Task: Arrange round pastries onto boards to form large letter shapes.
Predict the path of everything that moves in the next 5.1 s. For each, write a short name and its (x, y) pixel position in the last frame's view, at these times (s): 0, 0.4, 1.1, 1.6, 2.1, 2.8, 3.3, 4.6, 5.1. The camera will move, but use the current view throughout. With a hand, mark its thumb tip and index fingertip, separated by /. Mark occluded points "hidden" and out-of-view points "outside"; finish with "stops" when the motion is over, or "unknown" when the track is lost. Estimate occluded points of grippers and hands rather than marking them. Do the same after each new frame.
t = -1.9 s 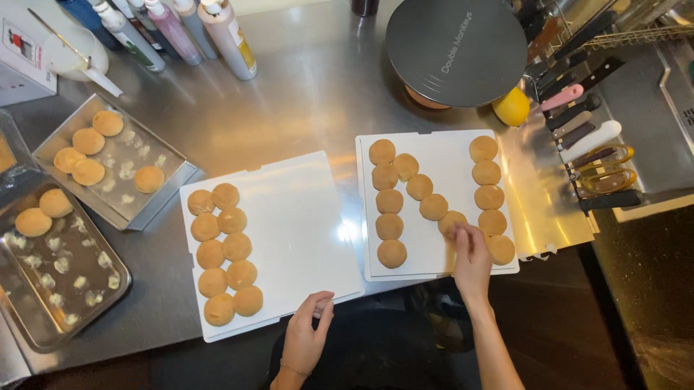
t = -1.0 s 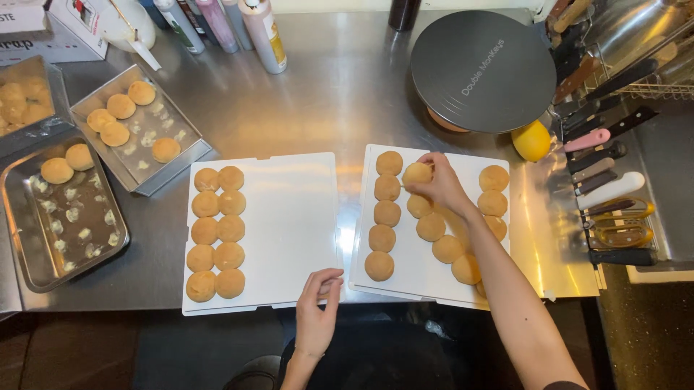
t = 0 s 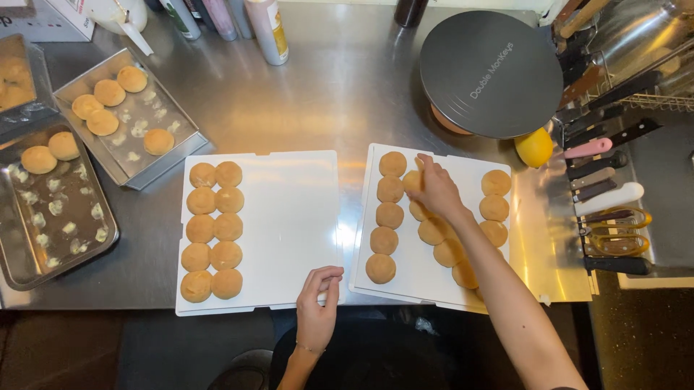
left hand: (334, 278)/(339, 270) (329, 278)/(334, 270) (335, 279)/(339, 271) (331, 279)/(337, 270) (325, 280)/(330, 273) (340, 267)/(344, 259) (406, 195)/(383, 171) (390, 254)/(368, 219) (389, 253)/(371, 225)
right hand: (407, 199)/(419, 157) (417, 187)/(429, 159) (406, 203)/(406, 164) (408, 194)/(412, 168) (433, 172)/(414, 164) (422, 182)/(427, 169) (408, 195)/(407, 163) (398, 255)/(398, 234) (392, 251)/(396, 236)

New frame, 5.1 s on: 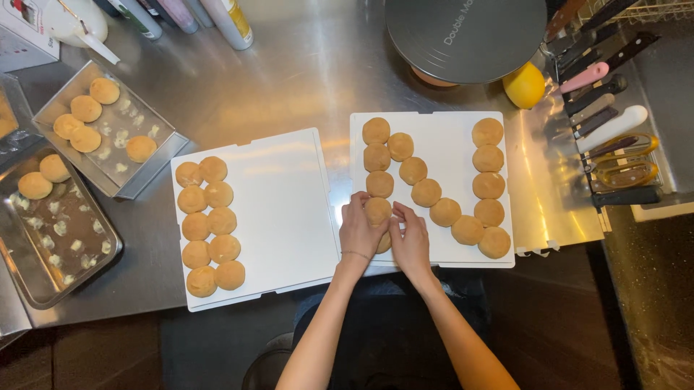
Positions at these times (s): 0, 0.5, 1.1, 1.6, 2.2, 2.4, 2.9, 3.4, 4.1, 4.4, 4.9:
round golden pastry: (376, 157) (366, 157) (421, 123) (468, 207) (425, 220) (417, 221) (416, 218) (408, 189) (392, 167) (398, 167) (561, 265)
round golden pastry: (377, 210) (335, 200) (362, 160) (376, 157) (379, 153) (384, 154) (378, 153) (378, 153) (373, 156) (371, 155) (384, 153)
left hand: (390, 221)/(367, 197) (322, 194)/(329, 190) (377, 162)/(360, 157) (369, 143)/(360, 155) (394, 160)/(369, 149) (385, 158)/(361, 148) (385, 193)/(367, 164) (386, 188)/(362, 161) (382, 160)/(356, 141) (379, 159)/(352, 139) (407, 195)/(419, 174)
right hand: (393, 219)/(395, 203) (378, 157)/(354, 149) (411, 141)/(421, 102) (452, 215)/(478, 191) (412, 228)/(428, 204) (405, 228)/(420, 206) (406, 222)/(417, 205) (402, 192)/(406, 178) (387, 163)/(388, 159) (393, 169)/(393, 159) (561, 266)/(562, 252)

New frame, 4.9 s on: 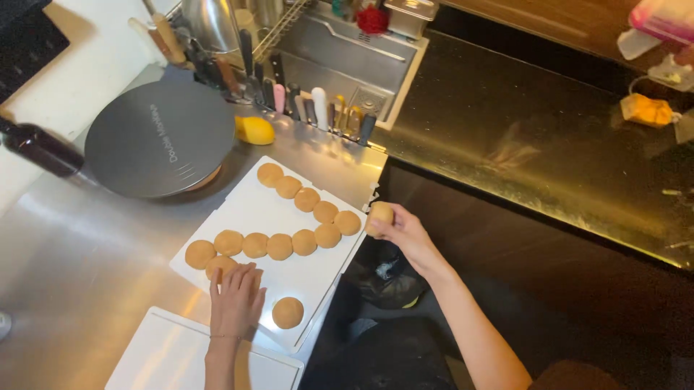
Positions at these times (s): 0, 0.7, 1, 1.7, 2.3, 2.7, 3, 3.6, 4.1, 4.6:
round golden pastry: (380, 219) (261, 292) (264, 301) (263, 306) (268, 311) (268, 311) (268, 311) (268, 311) (281, 306) (317, 313)
round golden pastry: (287, 313) (287, 313) (287, 313) (287, 313) (286, 326) (285, 334) (285, 334) (266, 365) (246, 355) (262, 314)
left hand: (262, 287)/(252, 266) (245, 323)/(245, 315) (253, 324)/(245, 315) (255, 317)/(246, 311) (300, 320)/(248, 319) (289, 335)/(252, 338) (297, 347)/(260, 353) (284, 353)/(242, 372) (264, 346)/(232, 354) (281, 310)/(248, 316)
right hand: (374, 224)/(371, 212) (249, 309)/(258, 279) (258, 312)/(266, 282) (271, 300)/(267, 291) (286, 308)/(276, 293) (281, 306)/(273, 289) (283, 305)/(273, 291) (278, 286)/(273, 271) (275, 331)/(269, 288) (311, 334)/(313, 287)

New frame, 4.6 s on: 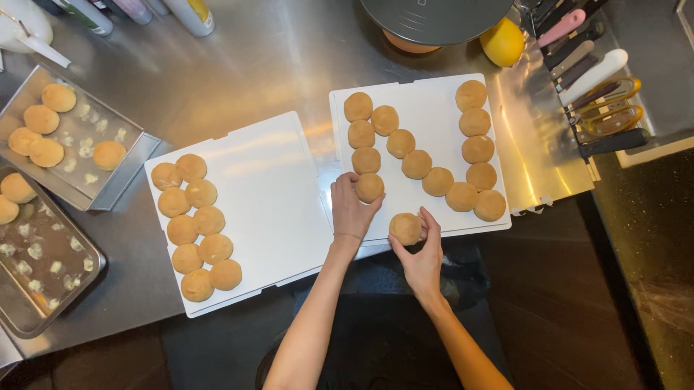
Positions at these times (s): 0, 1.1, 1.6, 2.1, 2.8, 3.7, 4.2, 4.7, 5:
round golden pastry: (406, 229) (372, 215) (373, 229) stops
left hand: (383, 198)/(358, 179) (379, 235)/(358, 199) (394, 244)/(360, 208) (195, 323)/(182, 325) (185, 306)/(184, 307) (294, 272)/(304, 260) (365, 249)/(341, 232) (358, 266)/(345, 252) (446, 248)/(443, 233)
right hand: (390, 239)/(426, 209) (394, 229)/(398, 212) (503, 215)/(520, 200) (389, 253)/(382, 252) (263, 252)/(269, 238) (488, 254)/(494, 244) (511, 205)/(533, 197) (469, 222)/(507, 190) (480, 222)/(500, 182)

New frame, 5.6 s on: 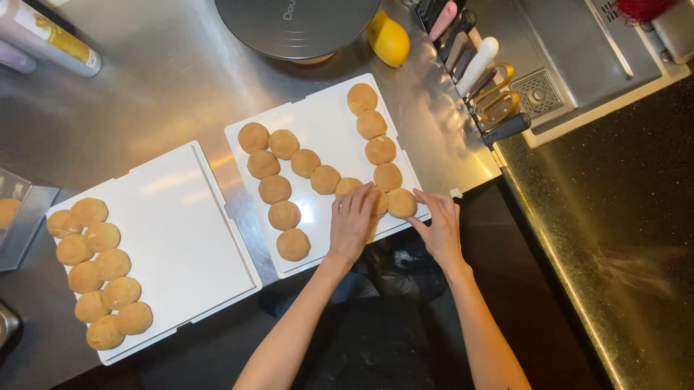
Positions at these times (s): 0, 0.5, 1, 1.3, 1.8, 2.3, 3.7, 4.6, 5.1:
round golden pastry: (401, 203) (384, 213) (384, 213) (384, 213) (384, 213) (384, 213) (394, 205) stops
white square board: (324, 173) (344, 176) (325, 178) stops
left hand: (378, 215)/(375, 190) (307, 280)/(293, 268) (291, 274)/(262, 261) (269, 240)/(254, 225) (380, 225)/(365, 197) (375, 218)/(368, 186) (372, 217)/(375, 180) (367, 243)/(353, 224) (370, 208)/(365, 185)
right hand: (406, 220)/(415, 191) (456, 162)/(442, 150) (435, 152)/(423, 141) (398, 201)/(409, 181) (413, 200)/(426, 181) (376, 185)/(397, 159) (389, 217)/(402, 188) (392, 218)/(411, 187) (374, 175)/(396, 163)

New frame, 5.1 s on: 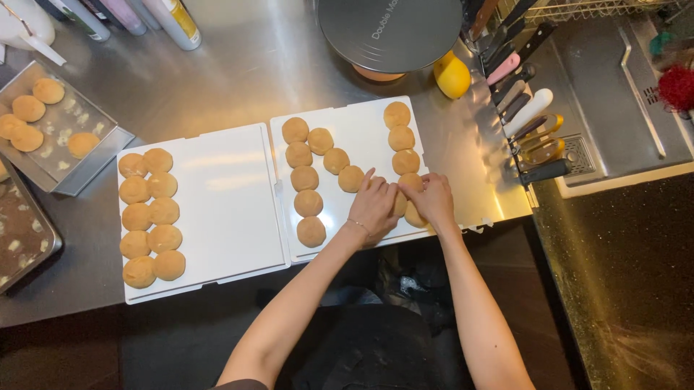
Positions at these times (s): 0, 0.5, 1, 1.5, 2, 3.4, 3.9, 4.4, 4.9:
round golden pastry: (398, 204) (398, 204) (389, 174) (347, 201) (401, 183) (418, 184) stops
round golden pastry: (410, 184) (413, 182) (429, 176) (400, 203) stops
round golden pastry: (415, 216) (415, 216) (415, 216) (420, 214) (424, 212) (422, 212) (422, 212) (421, 215) (395, 205)
left hand: (394, 214)/(393, 192) (397, 217)/(398, 189) (400, 194)/(383, 160) (358, 214)/(342, 191) (409, 197)/(397, 164) (395, 179)/(403, 163) (400, 220)/(403, 192) (374, 222)/(361, 205) (368, 204)/(381, 182)
right hand: (402, 186)/(423, 180) (402, 188)/(425, 174) (422, 185)/(430, 166) (395, 216)/(400, 194) (414, 231)/(426, 197) (422, 235)/(443, 216) (419, 232)/(441, 206) (404, 223)/(421, 191) (390, 214)/(395, 181)

